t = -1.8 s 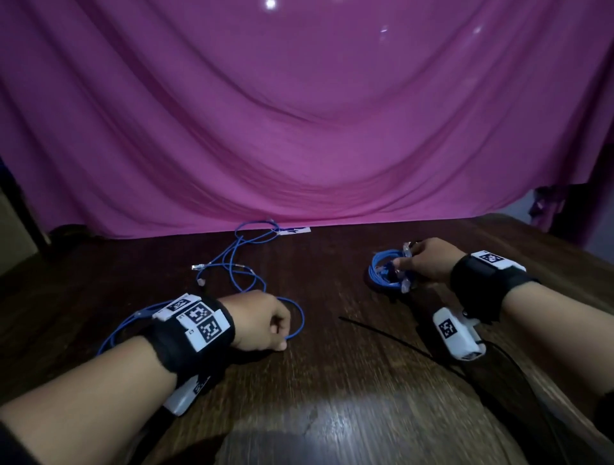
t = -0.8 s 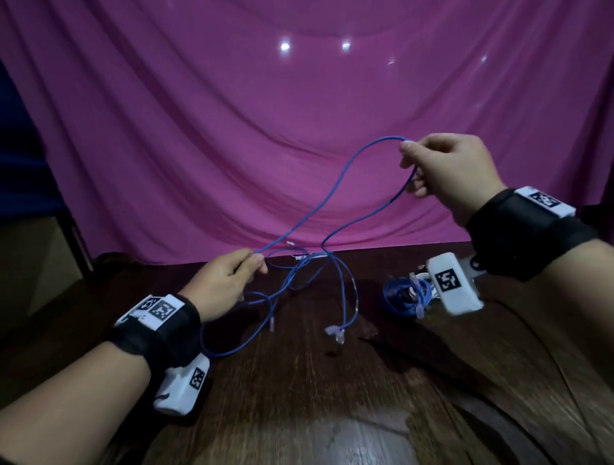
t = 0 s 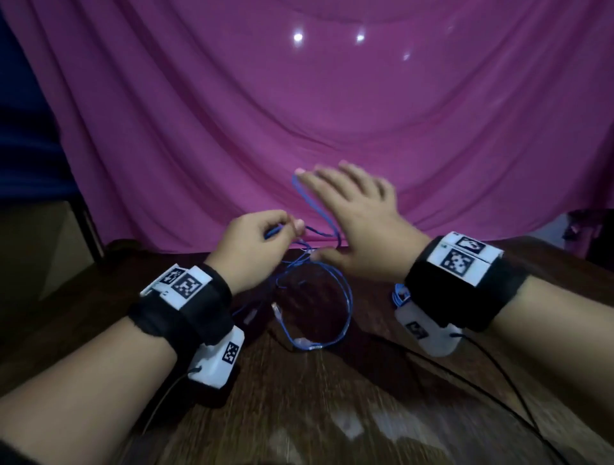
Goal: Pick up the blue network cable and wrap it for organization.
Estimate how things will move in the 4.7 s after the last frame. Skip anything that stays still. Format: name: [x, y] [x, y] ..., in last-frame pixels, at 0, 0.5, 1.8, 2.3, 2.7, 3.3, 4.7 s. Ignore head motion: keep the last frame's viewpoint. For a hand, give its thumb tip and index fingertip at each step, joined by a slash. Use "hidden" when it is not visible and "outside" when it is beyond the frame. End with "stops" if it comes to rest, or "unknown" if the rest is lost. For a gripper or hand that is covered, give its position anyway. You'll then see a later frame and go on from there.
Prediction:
long blue network cable with white labels: [317, 240] [312, 236] [371, 172] [347, 223] [312, 252] [309, 254] [312, 293]
left hand: [299, 223]/[297, 235] [299, 264]/[287, 273] [218, 223]/[233, 237] [228, 217]/[241, 214] [259, 252]/[266, 248] [266, 244]/[282, 244] [302, 260]/[297, 264]
right hand: [311, 257]/[303, 175] [316, 207]/[320, 223] [401, 158]/[387, 174] [345, 222]/[369, 253] [301, 281]/[298, 302] [337, 246]/[330, 251] [317, 264]/[312, 267]

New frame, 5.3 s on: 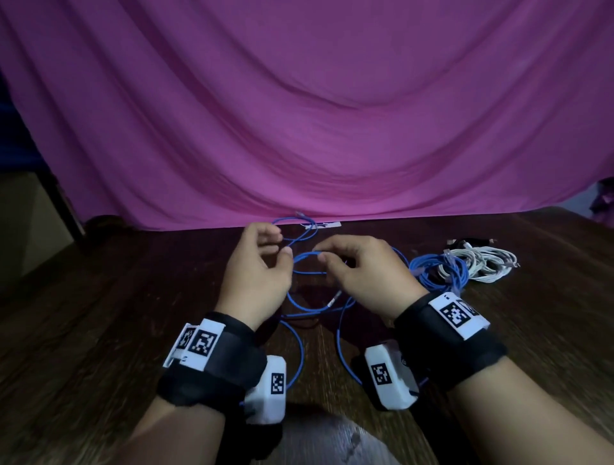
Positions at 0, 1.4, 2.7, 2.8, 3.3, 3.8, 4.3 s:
long blue network cable with white labels: [315, 286] [298, 250] [276, 257] [269, 261] [313, 257] [272, 240] [258, 255]
left hand: [287, 243]/[281, 236] [241, 212]/[253, 230] [235, 214]/[248, 223] [230, 217]/[244, 221] [300, 237]/[309, 264] [227, 205]/[258, 202] [238, 221]/[239, 233]
right hand: [320, 254]/[314, 254] [324, 256]/[332, 274] [291, 283]/[313, 305] [281, 295]/[308, 309] [313, 247]/[332, 242] [303, 298]/[314, 307] [287, 272]/[290, 285]

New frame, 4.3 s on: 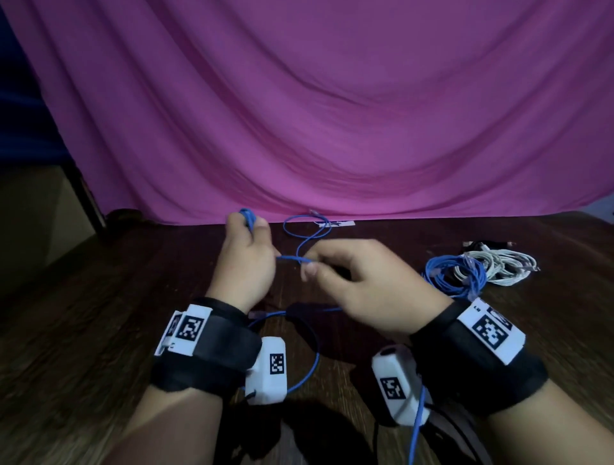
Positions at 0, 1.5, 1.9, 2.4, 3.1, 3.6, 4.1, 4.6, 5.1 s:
long blue network cable with white labels: [278, 251] [296, 268] [325, 266] [284, 248] [284, 222] [298, 227] [311, 247] [337, 256] [325, 249]
left hand: [258, 217]/[259, 229] [268, 231]/[272, 238] [313, 227]/[322, 253] [267, 221]/[272, 233] [253, 191]/[263, 208] [267, 201]/[277, 217] [297, 206]/[299, 230] [317, 228]/[323, 248] [303, 225]/[312, 245]
right hand: [308, 268]/[310, 281] [319, 255]/[327, 273] [347, 237]/[352, 251] [335, 239]/[325, 253] [351, 248]/[351, 258] [389, 219]/[382, 222] [404, 205]/[394, 196] [345, 230]/[332, 235] [326, 269]/[330, 275]

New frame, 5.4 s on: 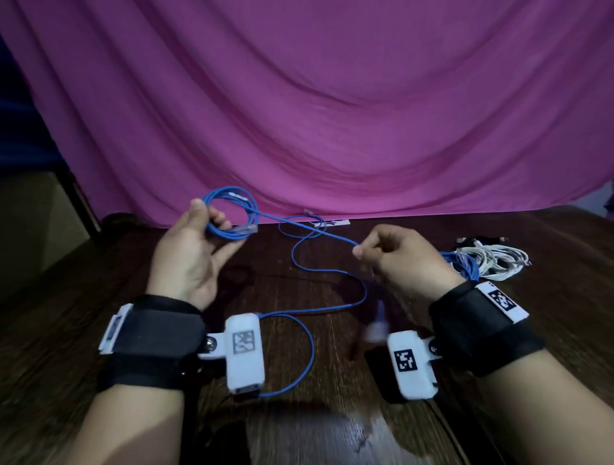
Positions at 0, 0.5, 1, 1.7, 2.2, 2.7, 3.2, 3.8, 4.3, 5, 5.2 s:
long blue network cable with white labels: [235, 213] [268, 210] [291, 216] [311, 260] [306, 268] [317, 267] [315, 262] [319, 271] [295, 229] [319, 217] [323, 226]
left hand: [206, 200]/[220, 212] [237, 204]/[252, 215] [263, 215]/[277, 226] [303, 224]/[314, 245] [291, 233]/[302, 257] [300, 229]/[308, 253] [298, 227]/[309, 255] [313, 233]/[312, 259] [267, 211]/[284, 224] [303, 222]/[326, 224] [306, 224]/[321, 229]
right hand: [353, 250]/[364, 259] [363, 227]/[372, 232] [348, 234]/[359, 239] [313, 254]/[315, 238] [387, 212]/[395, 217] [356, 228]/[354, 228] [308, 257]/[297, 264] [303, 281]/[306, 290] [326, 258]/[328, 262] [338, 226]/[338, 215] [339, 225]/[342, 222]

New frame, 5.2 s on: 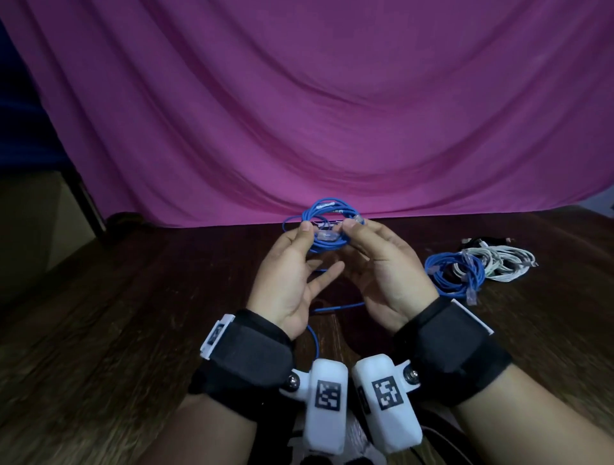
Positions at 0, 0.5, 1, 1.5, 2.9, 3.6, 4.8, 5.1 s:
long blue network cable with white labels: [329, 225] [322, 229] [424, 278] [466, 280] stops
short blue network cable: [322, 309] [322, 309] [322, 309] [327, 294] [312, 263] [330, 259] [342, 280] [335, 284]
left hand: [311, 223]/[325, 229] [303, 228]/[315, 221] [326, 272]/[324, 275] [335, 278]/[330, 283] [282, 224]/[293, 239] [302, 236]/[307, 235] [312, 245]/[316, 246] [318, 242]/[323, 239]
right hand: [344, 225]/[347, 221] [333, 236]/[334, 228] [418, 265]/[422, 261] [398, 272]/[394, 250] [339, 227]/[329, 216] [362, 234]/[342, 230] [396, 215]/[381, 209] [365, 255]/[337, 246]

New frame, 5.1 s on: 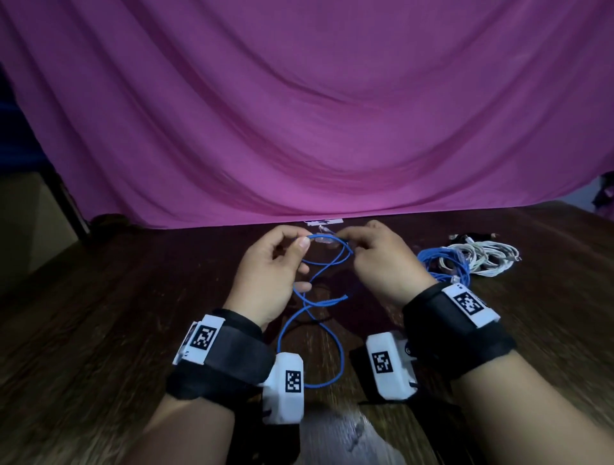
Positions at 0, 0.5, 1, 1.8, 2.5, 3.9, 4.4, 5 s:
short blue network cable: [320, 283] [314, 272] [312, 293] [299, 256] [307, 278] [271, 219] [281, 206] [304, 224]
left hand: [304, 240]/[310, 238] [285, 235]/[289, 237] [308, 244]/[309, 241] [262, 226]/[270, 235] [297, 228]/[302, 259] [241, 229]/[249, 233] [248, 215]/[260, 218] [271, 223]/[280, 234]
right hand: [352, 253]/[325, 244] [335, 222]/[331, 213] [317, 252]/[307, 242] [317, 245]/[326, 258] [323, 219]/[325, 237] [306, 247]/[316, 248] [328, 220]/[332, 218] [329, 233]/[317, 209]

